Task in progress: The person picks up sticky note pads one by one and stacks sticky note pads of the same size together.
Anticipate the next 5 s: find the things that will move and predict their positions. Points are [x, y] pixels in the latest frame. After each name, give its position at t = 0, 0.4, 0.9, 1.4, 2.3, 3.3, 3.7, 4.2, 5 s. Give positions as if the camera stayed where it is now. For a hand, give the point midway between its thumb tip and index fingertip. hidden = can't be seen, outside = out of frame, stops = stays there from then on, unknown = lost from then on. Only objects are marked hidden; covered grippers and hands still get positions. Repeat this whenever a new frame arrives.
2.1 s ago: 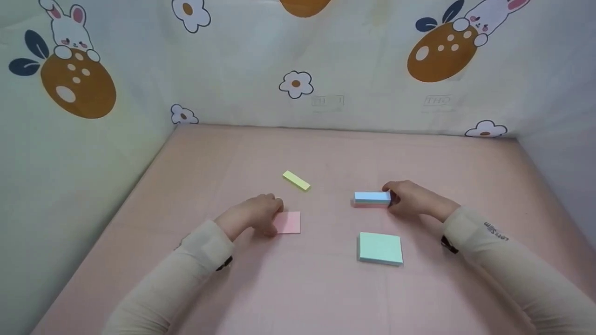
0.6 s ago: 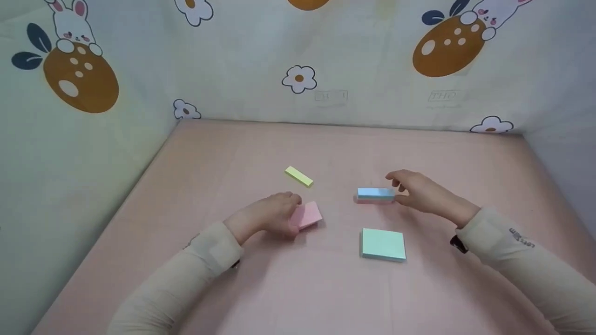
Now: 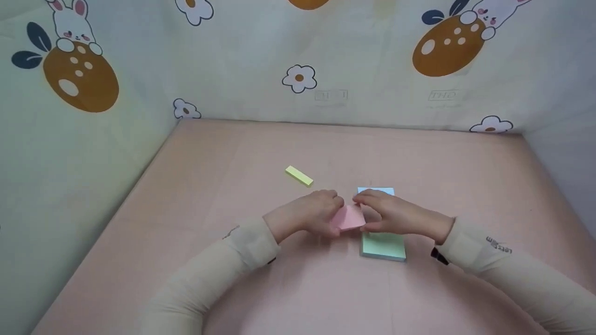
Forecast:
pink square sticky note pad: [347, 218] [339, 221] [339, 221] [339, 222] [338, 223] [339, 221] [340, 222] [340, 221] [339, 229]
right hand: [354, 216] [364, 206] [363, 209] [365, 208] [363, 210] [384, 248] stops

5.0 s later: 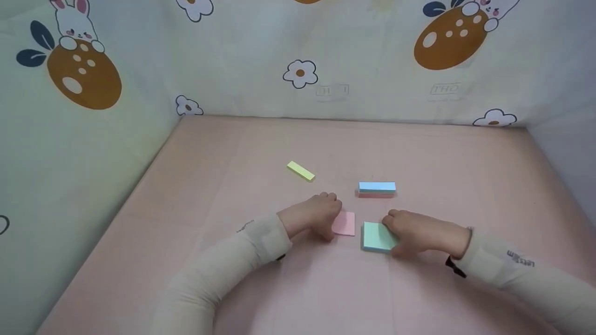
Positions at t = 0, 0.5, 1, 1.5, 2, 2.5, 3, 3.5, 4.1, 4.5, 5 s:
pink square sticky note pad: [341, 223] [341, 224] [341, 224] [360, 211] [392, 233] [389, 237] stops
left hand: [332, 226] [330, 226] [333, 227] [353, 216] [385, 238] [376, 241] [359, 240] [363, 242] stops
right hand: [384, 243] [383, 240] [387, 235] [394, 224] [401, 237] [398, 243] stops

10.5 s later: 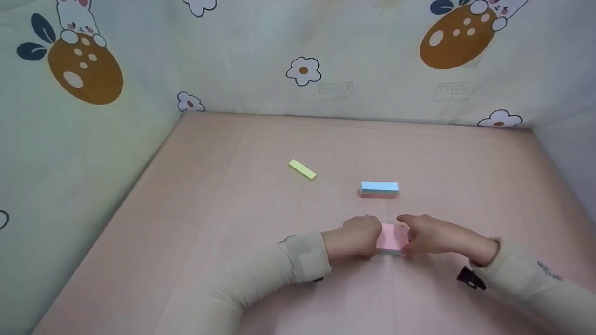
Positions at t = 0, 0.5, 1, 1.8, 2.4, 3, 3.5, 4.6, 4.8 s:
narrow yellow sticky note pad: [303, 169] [303, 169] [303, 169] [303, 173] [313, 170] [313, 179] [323, 184] [335, 199] [335, 199]
left hand: [371, 248] [367, 239] [299, 183] [295, 178] [302, 177] [305, 189] [326, 198] [318, 205] [319, 204]
right hand: [397, 238] [398, 238] [408, 236] [418, 231] stops

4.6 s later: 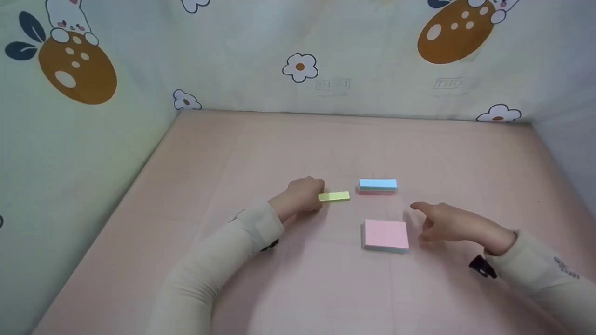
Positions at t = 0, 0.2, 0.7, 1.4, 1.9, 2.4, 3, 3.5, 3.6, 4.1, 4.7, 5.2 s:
narrow yellow sticky note pad: [333, 196] [333, 196] [356, 195] [379, 179] stops
left hand: [316, 203] [318, 202] [341, 197] [365, 184] [359, 184] [354, 187] [355, 187] [355, 188] [355, 188] [355, 186] [354, 188] [350, 197]
right hand: [415, 223] [414, 224] [413, 225] [413, 224] [413, 220] [390, 189] [390, 189] [390, 188] [390, 188] [389, 189] [389, 188] [398, 195]

